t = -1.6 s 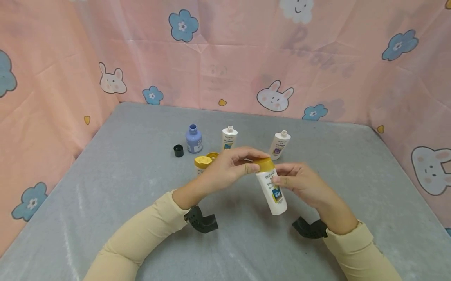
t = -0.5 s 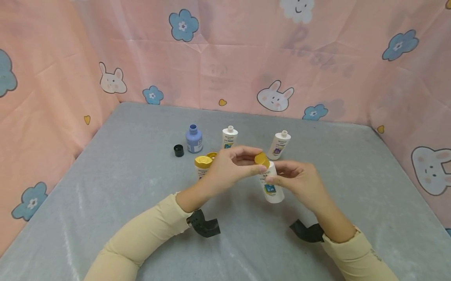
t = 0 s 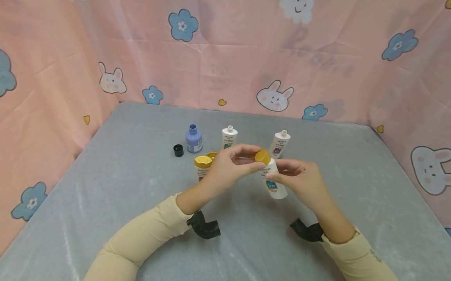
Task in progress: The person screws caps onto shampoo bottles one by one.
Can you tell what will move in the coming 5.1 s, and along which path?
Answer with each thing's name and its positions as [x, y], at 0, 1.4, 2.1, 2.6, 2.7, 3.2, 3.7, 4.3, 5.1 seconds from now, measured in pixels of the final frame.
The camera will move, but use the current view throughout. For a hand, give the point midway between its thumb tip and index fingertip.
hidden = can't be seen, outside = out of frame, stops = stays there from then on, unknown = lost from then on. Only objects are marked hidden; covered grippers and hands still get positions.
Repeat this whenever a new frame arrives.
white shampoo bottle with blue label: [273, 180] [272, 182] [272, 185] [268, 181] [268, 177] [261, 178] [259, 180] [263, 180] [263, 180]
yellow bottle cap: [263, 158] [264, 161] [265, 163] [266, 159] [267, 157] [266, 162] [265, 164] stops
left hand: [268, 159] [269, 161] [271, 163] [270, 159] [269, 159] [268, 162] [267, 164] [246, 136] [191, 124]
right hand: [272, 169] [273, 171] [273, 173] [273, 168] [273, 165] [269, 169] [269, 170] [270, 149] [209, 128]

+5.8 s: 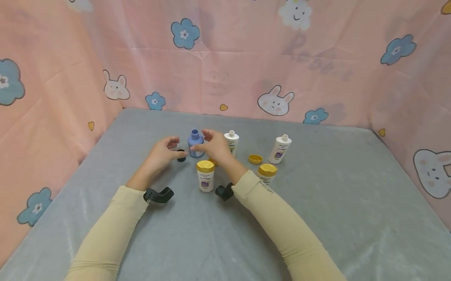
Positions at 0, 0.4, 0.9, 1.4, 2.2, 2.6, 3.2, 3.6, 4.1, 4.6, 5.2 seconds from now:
round blue bottle: [196, 144] [196, 145] [196, 145] [193, 139] [251, 128] [265, 140] [260, 161] [255, 167] [255, 171] [251, 175] [251, 178]
black bottle cap: [181, 155] [181, 154] [181, 155] [178, 153] [186, 139] [208, 134] [223, 141] [222, 144] [224, 147] [231, 155] [233, 159]
left hand: [190, 145] [191, 150] [190, 154] [189, 152] [196, 137] [216, 134] [231, 139] [230, 144] [230, 144] [237, 151] [240, 155]
right hand: [204, 139] [203, 141] [203, 142] [201, 135] [258, 122] [270, 131] [262, 153] [257, 160] [255, 166] [252, 171] [251, 172]

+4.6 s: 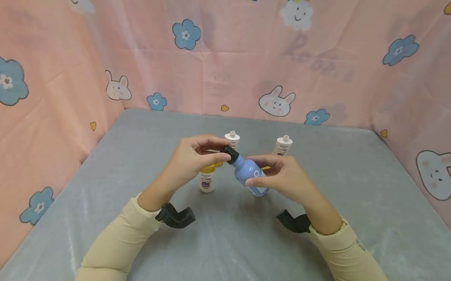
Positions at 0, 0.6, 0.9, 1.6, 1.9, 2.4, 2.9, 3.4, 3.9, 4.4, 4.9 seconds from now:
black bottle cap: [230, 155] [233, 159] [234, 161] stops
left hand: [237, 151] [241, 155] [242, 157] [241, 150] [239, 154] [239, 157] [239, 155] [239, 158] [240, 158] [241, 160] [243, 160]

